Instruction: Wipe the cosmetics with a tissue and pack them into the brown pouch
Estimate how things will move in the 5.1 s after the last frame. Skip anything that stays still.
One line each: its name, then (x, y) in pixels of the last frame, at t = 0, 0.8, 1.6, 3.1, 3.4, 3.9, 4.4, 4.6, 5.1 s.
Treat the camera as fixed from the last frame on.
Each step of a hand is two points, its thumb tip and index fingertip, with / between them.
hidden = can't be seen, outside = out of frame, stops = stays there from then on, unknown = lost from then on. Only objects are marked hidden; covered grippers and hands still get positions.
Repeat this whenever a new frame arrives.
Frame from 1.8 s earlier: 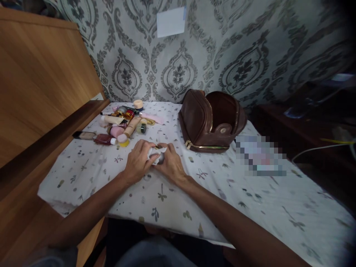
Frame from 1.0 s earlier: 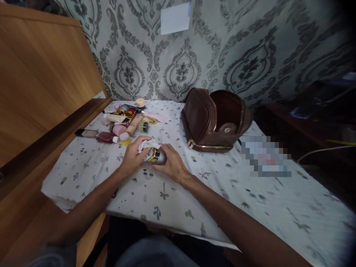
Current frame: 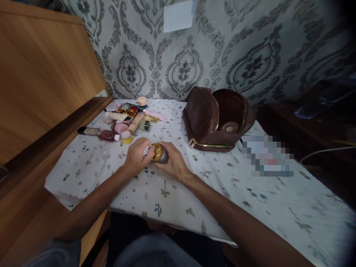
frosted glass jar with gold lid: (160, 154) (160, 154) (163, 153) (161, 154) (164, 151) (162, 150) (163, 147) (160, 151) (164, 157)
crumpled white tissue: (147, 151) (155, 150) (159, 150) (158, 149) (155, 145) (150, 148) (158, 144) (150, 145) (154, 149)
left hand: (152, 146)/(150, 151) (155, 141)/(161, 140) (164, 156)/(165, 140) (154, 147)/(158, 148) (158, 151)/(157, 146) (151, 147)/(154, 149) (155, 148)/(161, 141) (154, 146)/(160, 146) (158, 143)/(158, 154)
right hand: (154, 162)/(156, 145) (154, 161)/(155, 146) (156, 158)/(158, 149) (153, 162)/(157, 147) (155, 159)/(160, 146) (153, 159)/(159, 142) (159, 150)/(163, 143) (159, 155)/(161, 143) (169, 163)/(168, 148)

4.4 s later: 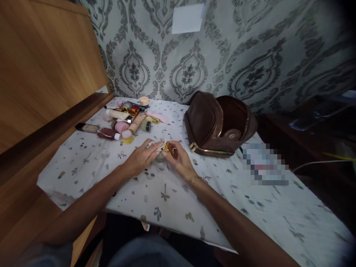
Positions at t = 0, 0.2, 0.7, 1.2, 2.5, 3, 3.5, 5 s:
frosted glass jar with gold lid: (166, 150) (162, 154) (166, 160) (174, 148) (177, 156) (168, 158) (168, 159) (178, 158)
crumpled white tissue: (161, 146) (153, 147) (156, 151) (163, 162) (172, 153) (165, 149) (168, 149) (178, 154)
left hand: (157, 150)/(163, 143) (156, 148)/(161, 149) (161, 146)/(160, 156) (166, 145)/(172, 158) (177, 155)/(177, 147) (166, 145)/(172, 143) (170, 146)/(173, 147) (179, 151)/(182, 148)
right hand: (161, 153)/(165, 145) (162, 158)/(163, 145) (172, 167)/(170, 151) (176, 156)/(181, 143) (171, 163)/(177, 154) (171, 165)/(173, 156) (172, 165)/(172, 150) (176, 159)/(176, 152)

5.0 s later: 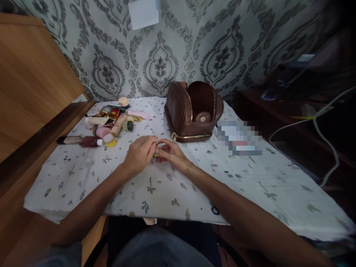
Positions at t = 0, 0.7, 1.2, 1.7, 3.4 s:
frosted glass jar with gold lid: (157, 151) (150, 146) (151, 148) (154, 138) (194, 101)
crumpled white tissue: (155, 147) (138, 138) (140, 145) (142, 152) (140, 147)
left hand: (154, 144)/(158, 141) (138, 134)/(143, 129) (142, 135)/(150, 138) (148, 137)/(148, 145) unknown
right hand: (153, 152)/(155, 145) (155, 146)/(155, 145) (154, 148)/(154, 145) (163, 148)/(157, 134) (137, 159)/(140, 146)

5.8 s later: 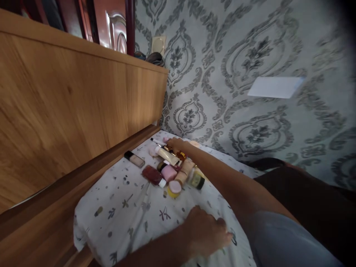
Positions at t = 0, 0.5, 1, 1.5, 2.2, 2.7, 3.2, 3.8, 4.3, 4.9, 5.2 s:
frosted glass jar with gold lid: hidden (180, 142) (269, 261) outside outside outside outside outside outside outside outside
crumpled white tissue: hidden hidden hidden (236, 236) outside (235, 241) (248, 255) (241, 251) (245, 253) (247, 243) (233, 234)
left hand: (227, 238)/(218, 234) (228, 235)/(217, 231) (212, 208)/(209, 208) (248, 244)/(242, 234) outside (245, 243)/(226, 243) outside/(251, 254) (254, 256)/(242, 252) (257, 261)/(252, 251) (260, 258)/(248, 230) (255, 243)/(229, 220)
right hand: (175, 152)/(167, 146) (176, 149)/(177, 139) (241, 252)/(240, 225) outside/(240, 231) outside/(248, 253) outside/(248, 243) (243, 261)/(251, 239) outside/(242, 241) outside/(245, 241) outside/(265, 253) outside/(269, 261)

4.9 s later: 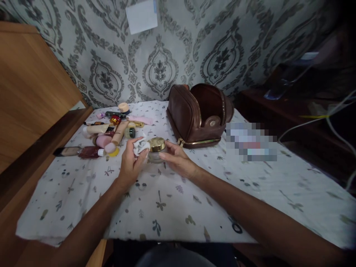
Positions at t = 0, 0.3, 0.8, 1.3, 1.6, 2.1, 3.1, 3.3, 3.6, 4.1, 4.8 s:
frosted glass jar with gold lid: (156, 149) (155, 152) (157, 158) (156, 155) (154, 156) (158, 155) (161, 154) (160, 153) (160, 154) (162, 153) (164, 152)
crumpled white tissue: (141, 146) (141, 147) (146, 151) (145, 151) (143, 151) (153, 153) (156, 154) (151, 153) (152, 152) (151, 152) (158, 153)
left hand: (146, 149)/(142, 139) (144, 143)/(143, 142) (151, 150)/(150, 152) (151, 151)/(151, 149) (147, 148)/(147, 150) (154, 156)/(157, 147) (156, 159)/(159, 148) (153, 155)/(154, 145) (153, 156)/(155, 146) (153, 155)/(154, 145) (156, 158)/(161, 148)
right hand: (158, 154)/(154, 144) (160, 159)/(152, 146) (152, 169)/(152, 147) (152, 163)/(157, 149) (157, 158)/(156, 148) (160, 156)/(156, 144) (162, 164)/(161, 147) (163, 161)/(161, 146) (163, 163)/(161, 145) (163, 160)/(165, 146) (163, 155)/(166, 148)

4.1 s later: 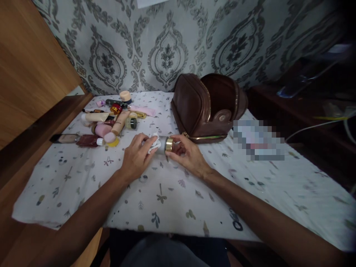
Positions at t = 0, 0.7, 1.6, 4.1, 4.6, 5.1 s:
frosted glass jar with gold lid: (165, 145) (167, 145) (172, 142) hidden hidden hidden
crumpled white tissue: (154, 144) (161, 145) (152, 145) (157, 149) stops
left hand: (156, 147)/(157, 137) (159, 151)/(164, 140) (151, 146)/(156, 144) (158, 150)/(163, 149) stops
right hand: (166, 153)/(168, 139) (167, 147)/(170, 141) (181, 136)/(179, 143) unknown

